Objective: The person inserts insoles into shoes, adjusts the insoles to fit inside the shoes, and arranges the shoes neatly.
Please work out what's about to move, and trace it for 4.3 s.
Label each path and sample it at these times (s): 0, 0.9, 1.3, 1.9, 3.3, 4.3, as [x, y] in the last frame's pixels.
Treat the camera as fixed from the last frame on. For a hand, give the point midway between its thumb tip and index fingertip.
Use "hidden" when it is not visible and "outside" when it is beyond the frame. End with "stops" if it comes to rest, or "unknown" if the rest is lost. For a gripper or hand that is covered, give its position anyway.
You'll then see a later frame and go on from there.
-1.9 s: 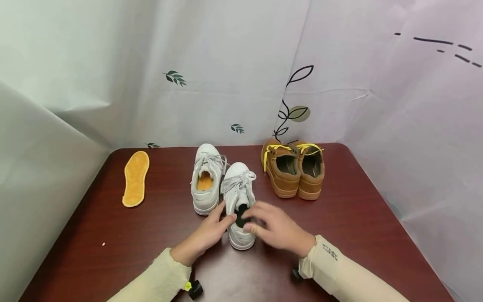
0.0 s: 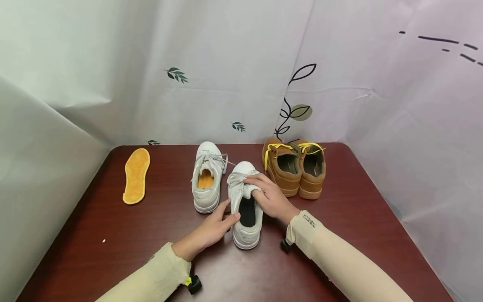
orange insole: [136, 176] [136, 176] [136, 173] [141, 189] [145, 197] [163, 199]
left hand: [230, 209] [176, 184] [143, 180] [143, 200] [141, 195] [158, 194]

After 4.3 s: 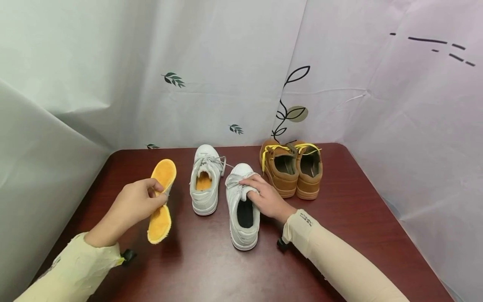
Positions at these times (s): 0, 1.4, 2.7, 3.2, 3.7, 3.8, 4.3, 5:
orange insole: [161, 201] [223, 239] [248, 224] [249, 234] [248, 231] [249, 231] [250, 227] [254, 221]
left hand: [156, 197] [236, 226] [245, 213] [252, 214] [249, 223] [247, 224] [246, 215] [251, 228]

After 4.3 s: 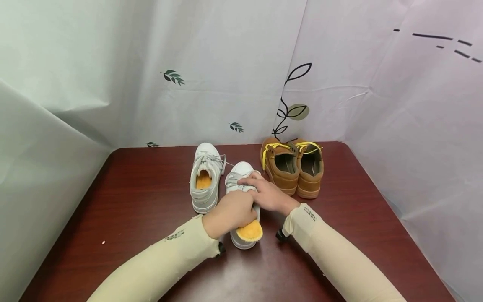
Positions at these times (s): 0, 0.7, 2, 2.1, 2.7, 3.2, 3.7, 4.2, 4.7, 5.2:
orange insole: [250, 226] [254, 221] hidden hidden [247, 211] [246, 208] [246, 209] [246, 210] [246, 211] [243, 214]
left hand: [246, 214] [250, 227] [250, 219] [251, 222] [247, 238] [249, 237] [248, 239] [250, 240] [252, 231] [225, 204]
right hand: [239, 188] [239, 188] [238, 188] [238, 188] [238, 189] [238, 188] [238, 189] [238, 190] [244, 196] [236, 242]

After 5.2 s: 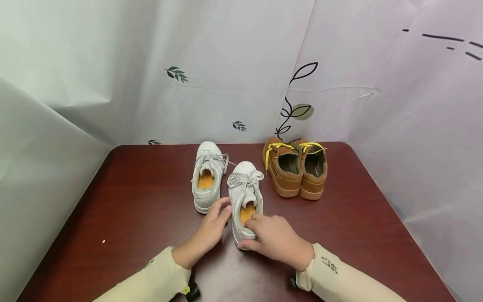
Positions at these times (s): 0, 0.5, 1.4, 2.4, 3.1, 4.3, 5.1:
orange insole: [247, 215] [248, 219] [235, 213] [172, 176] [173, 178] [181, 180] hidden
white sneaker: [246, 203] [245, 201] [226, 180] [163, 147] [167, 164] [180, 173] [181, 177]
left hand: [228, 205] [228, 203] [202, 191] [134, 155] [146, 166] [162, 174] [178, 165]
right hand: [239, 243] [242, 254] [228, 245] [165, 207] [168, 200] [163, 203] [222, 183]

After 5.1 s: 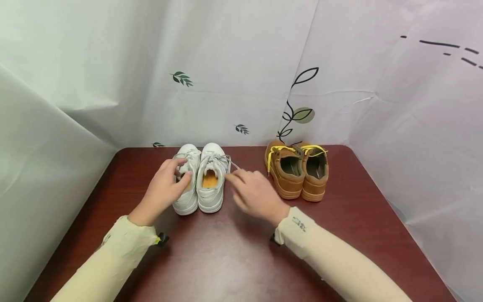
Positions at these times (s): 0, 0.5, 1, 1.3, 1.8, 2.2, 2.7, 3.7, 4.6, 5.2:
white sneaker: [186, 178] [186, 178] [186, 177] [186, 178] [186, 178] [186, 178] [188, 177] [204, 177] [203, 177] hidden
white sneaker: [211, 178] [211, 178] [213, 178] [212, 177] [210, 176] [212, 176] [214, 176] [229, 175] [230, 175] hidden
pair of brown shoes with yellow laces: [299, 171] [299, 171] [299, 171] [299, 170] [299, 170] [299, 171] [298, 170] [288, 175] [271, 177] hidden
left hand: [183, 167] [195, 164] [199, 167] [199, 166] [199, 166] [199, 166] [203, 164] [220, 165] [219, 165] unknown
right hand: [225, 184] [288, 154] [298, 153] [296, 153] [297, 154] [297, 156] [297, 157] [284, 158] [266, 160] unknown

